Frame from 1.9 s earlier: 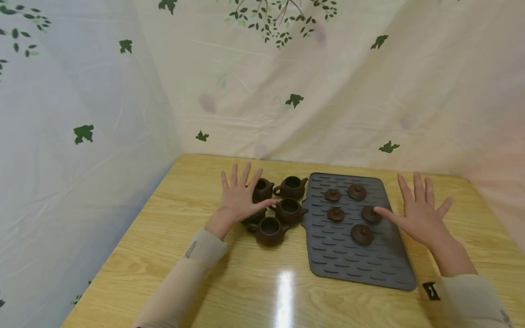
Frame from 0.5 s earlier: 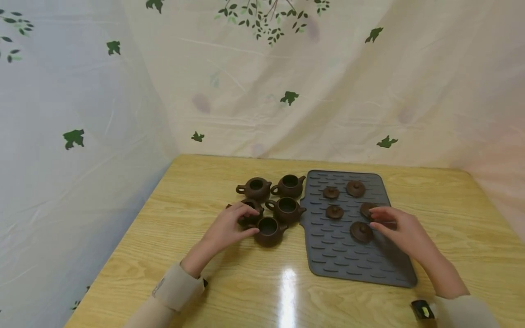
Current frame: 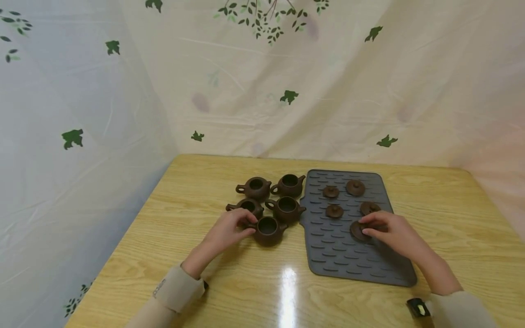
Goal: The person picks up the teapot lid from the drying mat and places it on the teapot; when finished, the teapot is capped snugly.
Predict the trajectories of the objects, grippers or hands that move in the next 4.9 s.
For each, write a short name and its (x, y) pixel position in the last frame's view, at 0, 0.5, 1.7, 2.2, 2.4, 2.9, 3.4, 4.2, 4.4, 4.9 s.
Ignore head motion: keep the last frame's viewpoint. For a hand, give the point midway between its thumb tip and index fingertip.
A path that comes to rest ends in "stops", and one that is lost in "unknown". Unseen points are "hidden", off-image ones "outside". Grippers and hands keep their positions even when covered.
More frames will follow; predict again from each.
brown clay teapot lid: (360, 231) (359, 231) (308, 217) (277, 220) (271, 222) (266, 223) stops
left hand: (257, 227) (256, 226) (255, 224) (256, 225) (256, 225) (255, 225) (254, 221) (245, 206) stops
right hand: (361, 226) (361, 229) (310, 216) (279, 217) (272, 219) (266, 220) (269, 218) (302, 209) (310, 207) (325, 204)

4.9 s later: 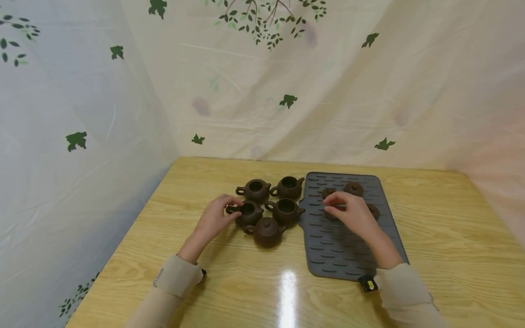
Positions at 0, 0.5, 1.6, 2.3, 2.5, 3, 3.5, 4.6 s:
small brown clay teapot lid: (331, 213) (332, 212) (328, 212) (306, 205) (298, 204) (279, 204) (264, 204) (246, 212)
right hand: (325, 206) (334, 204) (331, 207) (311, 200) (302, 201) (282, 200) (266, 202) (246, 208)

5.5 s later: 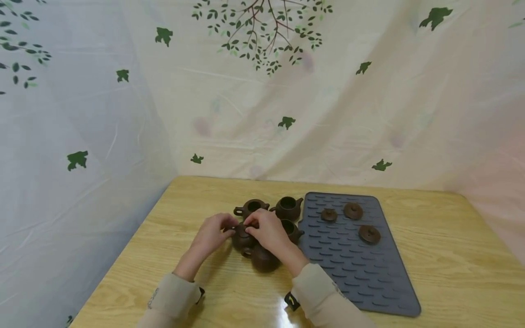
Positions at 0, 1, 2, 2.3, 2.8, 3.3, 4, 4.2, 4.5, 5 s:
left hand: (237, 227) (252, 222) (272, 223) stops
right hand: (245, 227) (274, 219) (327, 217) (339, 216) (354, 216) (363, 219) (369, 226) stops

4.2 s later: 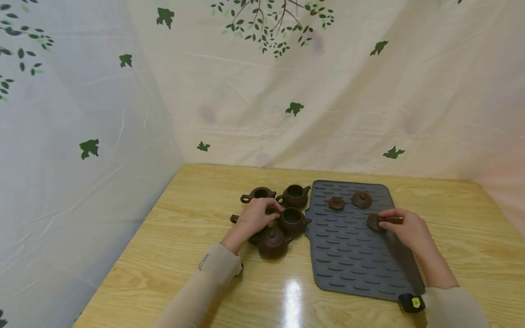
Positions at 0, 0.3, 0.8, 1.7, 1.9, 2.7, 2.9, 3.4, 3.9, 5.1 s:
brown clay teapot lid: (377, 222) (377, 222) (376, 222) (362, 217) (357, 215) (333, 210) (325, 208) (305, 208) (292, 212) (291, 216)
right hand: (379, 219) (379, 220) (378, 220) (363, 214) (359, 212) (335, 206) (327, 205) (308, 204) (295, 209) (298, 210)

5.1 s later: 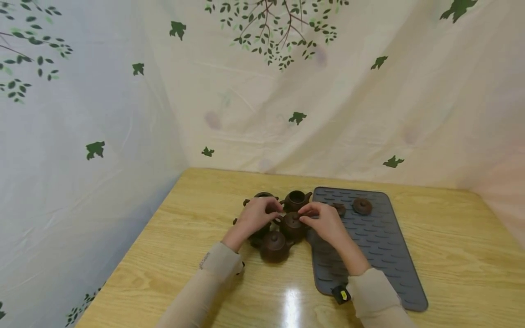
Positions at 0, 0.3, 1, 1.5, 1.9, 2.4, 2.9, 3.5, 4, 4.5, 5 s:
small brown clay teapot lid: (339, 210) (338, 209) (337, 209) (337, 209) (336, 210) (337, 210) (334, 208) (316, 199) (299, 194) (284, 194) (269, 196)
left hand: (282, 212) (277, 208) (264, 199) (260, 197) (260, 198) stops
right hand: (300, 215) (307, 213) (328, 206) (338, 204) (338, 206) (339, 208) (334, 205) (319, 195) (300, 191) (285, 191) (270, 193)

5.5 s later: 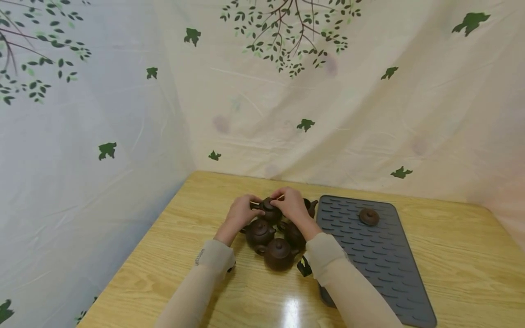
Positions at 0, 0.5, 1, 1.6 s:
left hand: (265, 207) (265, 207) (277, 203) (286, 209)
right hand: (271, 200) (271, 202) (293, 196) (338, 193)

